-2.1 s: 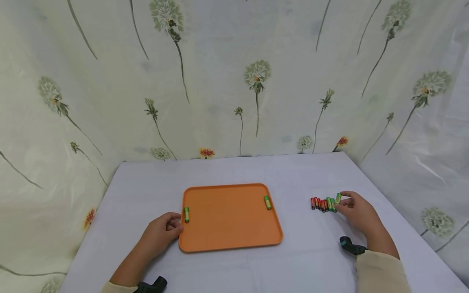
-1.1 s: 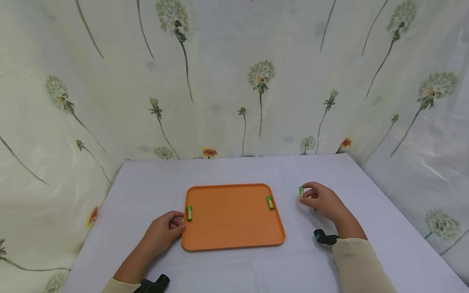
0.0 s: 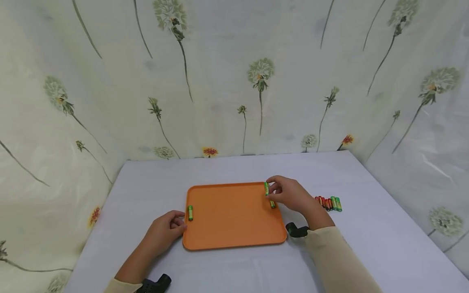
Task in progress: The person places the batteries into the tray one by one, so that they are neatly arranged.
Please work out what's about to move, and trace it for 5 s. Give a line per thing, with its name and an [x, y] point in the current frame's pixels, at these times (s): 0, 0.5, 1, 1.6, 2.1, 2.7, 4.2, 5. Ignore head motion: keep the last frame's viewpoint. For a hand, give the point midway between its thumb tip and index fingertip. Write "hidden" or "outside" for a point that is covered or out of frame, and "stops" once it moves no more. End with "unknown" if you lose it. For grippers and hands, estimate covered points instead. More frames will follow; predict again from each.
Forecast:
green battery: [267, 188] [250, 189] [230, 196] [211, 202] [198, 210] [193, 211] stops
right hand: [273, 189] [258, 190] [239, 195] [220, 202] [208, 209] [204, 212] [216, 206] [276, 197]

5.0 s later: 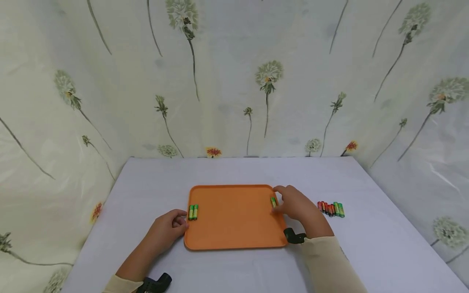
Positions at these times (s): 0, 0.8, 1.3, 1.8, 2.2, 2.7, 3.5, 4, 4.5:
green battery: [274, 203] [274, 201] [246, 193] [211, 199] [200, 208] stops
right hand: [279, 199] [278, 201] [252, 193] [220, 200] [209, 208] [209, 211] [207, 210] [212, 204] [246, 195]

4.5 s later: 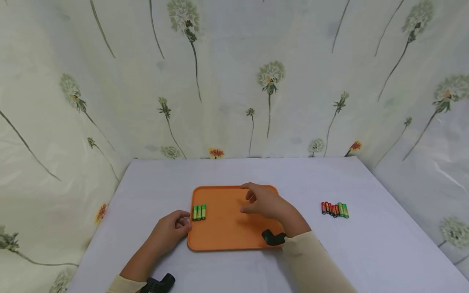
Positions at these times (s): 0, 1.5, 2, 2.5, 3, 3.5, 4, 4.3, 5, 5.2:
green battery: [345, 211] [345, 211] [345, 210] [351, 208] [335, 198] [303, 192] [273, 192] [256, 193] [225, 200] [220, 202]
right hand: [249, 196] [347, 209] [348, 208] [352, 207] [337, 197] [307, 192] [278, 192] [261, 193] [232, 201] [227, 203]

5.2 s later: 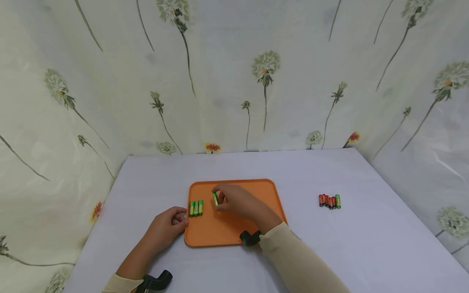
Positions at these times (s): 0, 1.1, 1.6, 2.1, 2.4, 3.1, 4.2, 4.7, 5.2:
green battery: [215, 199] [204, 207] stops
right hand: [224, 199] [214, 210] [213, 208] [212, 206] [212, 205] [213, 206] [296, 189] [329, 193] [340, 198]

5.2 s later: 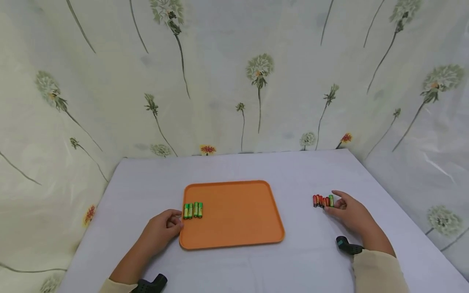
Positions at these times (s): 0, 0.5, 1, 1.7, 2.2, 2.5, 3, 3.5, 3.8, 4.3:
green battery: [331, 201] [331, 202] [333, 200] [322, 189] [293, 181] [275, 181] [250, 183] [231, 189] [224, 190] [211, 194]
right hand: [333, 198] [334, 200] [336, 198] [324, 188] [297, 181] [279, 180] [257, 183] [239, 188] [232, 190] [219, 194]

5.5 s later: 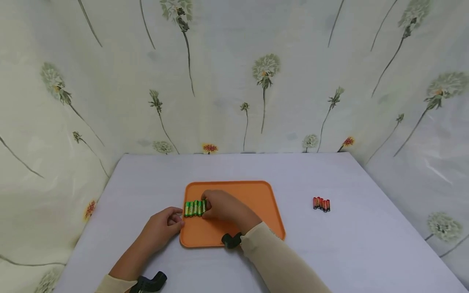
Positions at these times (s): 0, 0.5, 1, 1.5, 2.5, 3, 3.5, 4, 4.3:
right hand: [212, 208] [211, 208] [211, 207] [212, 205] [247, 197] [279, 196] [312, 199] [328, 202] [328, 204]

